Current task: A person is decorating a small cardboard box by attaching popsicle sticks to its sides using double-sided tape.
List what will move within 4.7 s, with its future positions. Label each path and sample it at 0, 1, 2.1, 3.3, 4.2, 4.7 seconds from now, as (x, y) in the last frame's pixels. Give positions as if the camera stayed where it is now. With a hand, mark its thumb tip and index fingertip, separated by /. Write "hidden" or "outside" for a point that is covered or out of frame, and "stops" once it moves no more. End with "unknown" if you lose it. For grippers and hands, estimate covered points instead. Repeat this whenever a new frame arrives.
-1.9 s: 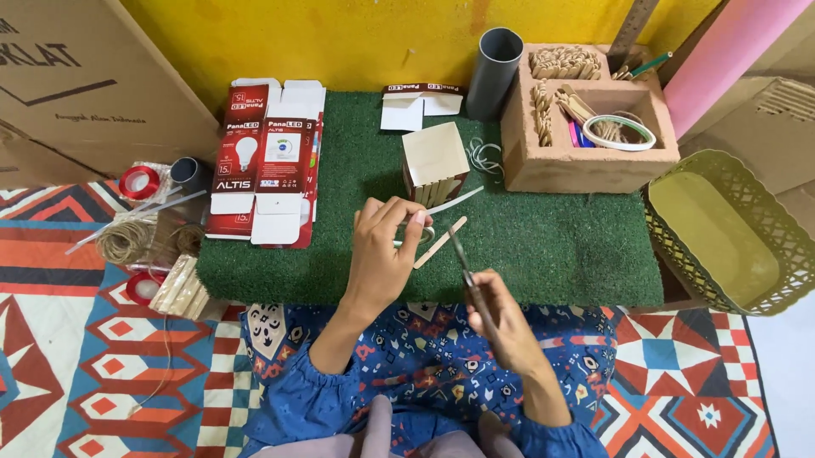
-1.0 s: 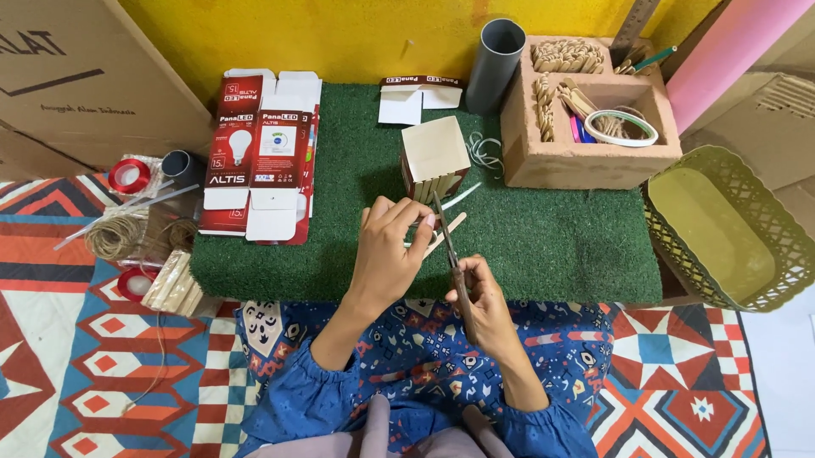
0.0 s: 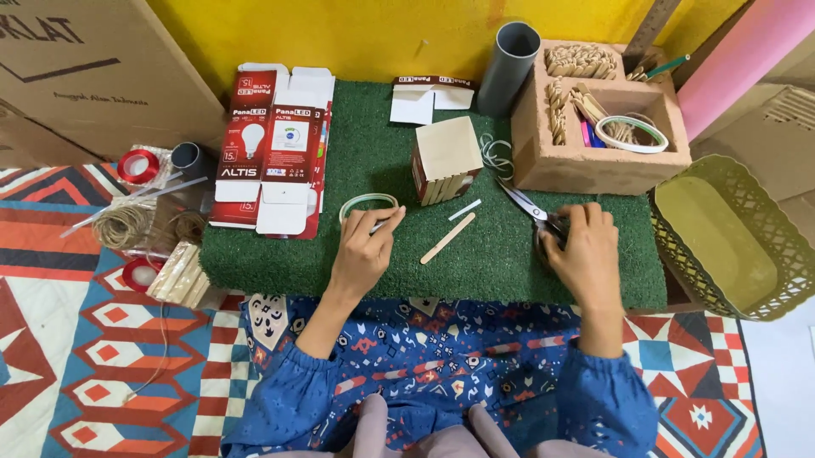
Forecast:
metal scissors: (542, 221) (554, 234) stops
double-sided tape roll: (369, 211) (399, 236) (369, 214) stops
short white tape strip: (465, 210) (465, 210) (467, 218) (448, 239) stops
left hand: (387, 222)/(407, 209) (388, 248)/(412, 230) (395, 224)/(383, 225) (430, 243)/(441, 238) stops
right hand: (543, 239)/(561, 218) (404, 253)/(399, 251) (488, 212)/(482, 202) (474, 244)/(475, 240) stops

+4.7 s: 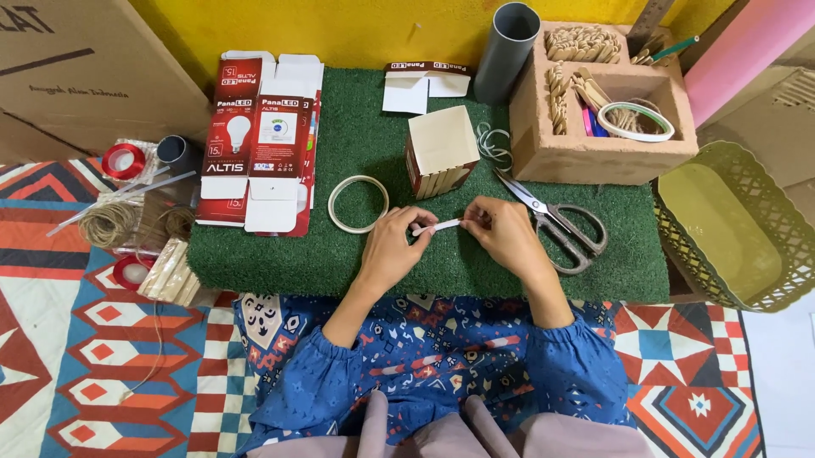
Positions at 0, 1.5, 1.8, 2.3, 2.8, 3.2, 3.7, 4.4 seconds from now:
left hand: (427, 235)/(432, 226) (425, 236)/(427, 224) (423, 233)/(421, 227) (427, 225)/(432, 228) (425, 218)/(435, 219) (423, 222)/(437, 221) stops
right hand: (469, 228)/(467, 224) (447, 229)/(447, 225) (466, 220)/(467, 217) (478, 226)/(476, 225) (471, 213)/(472, 207) (440, 222)/(439, 218) stops

